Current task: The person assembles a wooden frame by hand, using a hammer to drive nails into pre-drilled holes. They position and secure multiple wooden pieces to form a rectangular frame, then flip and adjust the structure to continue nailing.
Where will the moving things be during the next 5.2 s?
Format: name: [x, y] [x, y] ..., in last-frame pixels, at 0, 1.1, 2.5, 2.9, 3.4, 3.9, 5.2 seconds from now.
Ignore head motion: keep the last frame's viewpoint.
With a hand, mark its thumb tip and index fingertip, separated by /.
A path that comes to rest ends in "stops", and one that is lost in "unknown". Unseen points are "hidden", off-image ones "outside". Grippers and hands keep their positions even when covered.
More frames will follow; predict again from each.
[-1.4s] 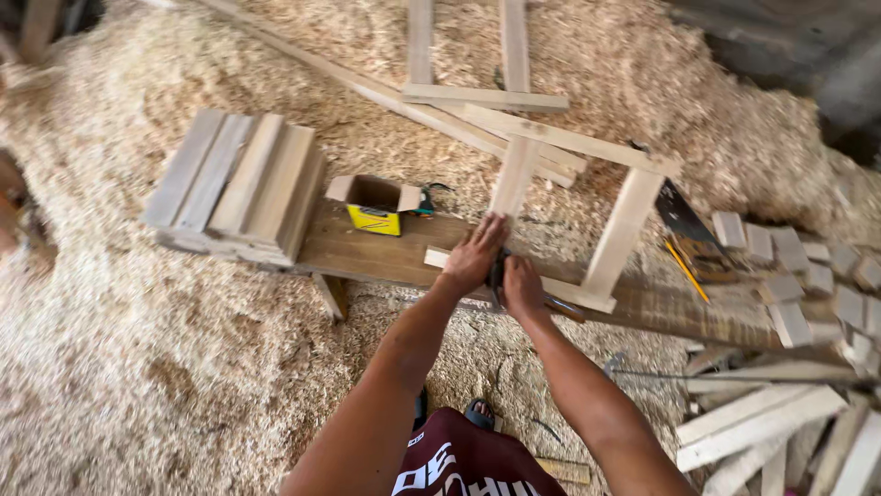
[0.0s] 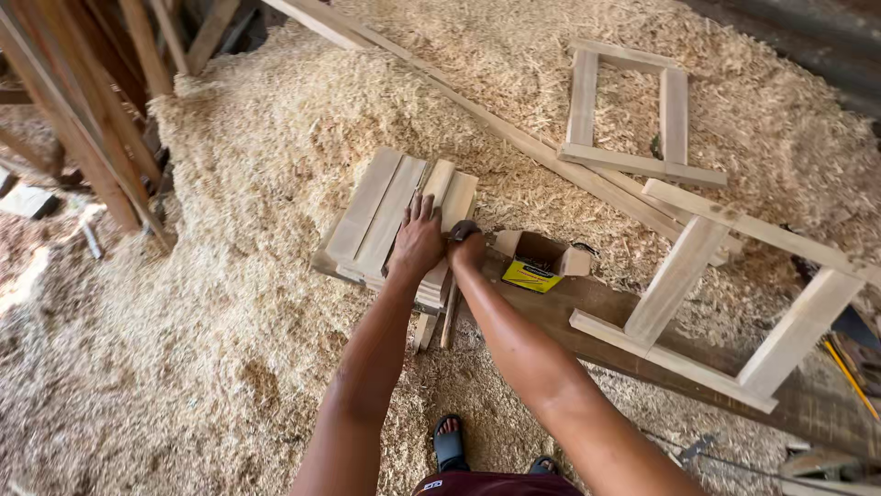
claw hammer with wooden handle: [457, 269] [562, 272] [729, 384] [709, 389] [750, 394] [856, 350] outside
rectangular wooden frame: [730, 296] [730, 296] [730, 296] [730, 296] [749, 296] [817, 247] [838, 215]
short pale wooden plank: [427, 214] [549, 213] [695, 341] [682, 339] [720, 340] [831, 340] [780, 317]
left hand: [441, 229]/[438, 199] [569, 208]/[539, 171] [737, 329]/[706, 302] [724, 322]/[692, 306] [756, 318]/[725, 307] outside/[825, 297] [813, 299]/[777, 266]
right hand: [447, 223]/[450, 220] [563, 236]/[558, 228] [704, 363]/[714, 355] [690, 374]/[706, 348] [730, 382]/[736, 356] [819, 343]/[822, 327] [870, 302]/[871, 278]

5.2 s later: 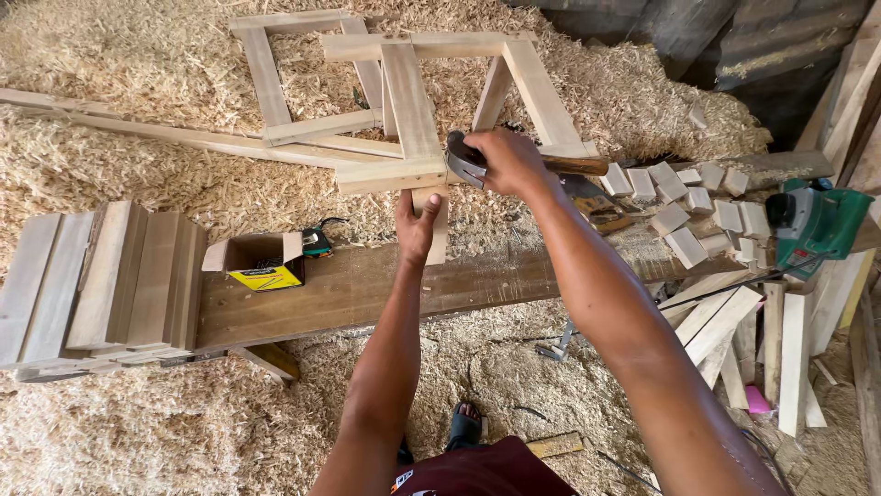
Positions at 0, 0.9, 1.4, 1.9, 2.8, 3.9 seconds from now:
claw hammer with wooden handle: [502, 161] [500, 168] [500, 168] [500, 167] [502, 177] [500, 186]
left hand: [438, 194]/[418, 175] [434, 193]/[423, 185] [435, 193]/[423, 184] [435, 193]/[426, 187] [481, 235]/[463, 224] [505, 254]/[509, 242]
right hand: [477, 177]/[466, 156] [475, 186]/[466, 171] [479, 185]/[466, 165] [474, 183]/[470, 169] stops

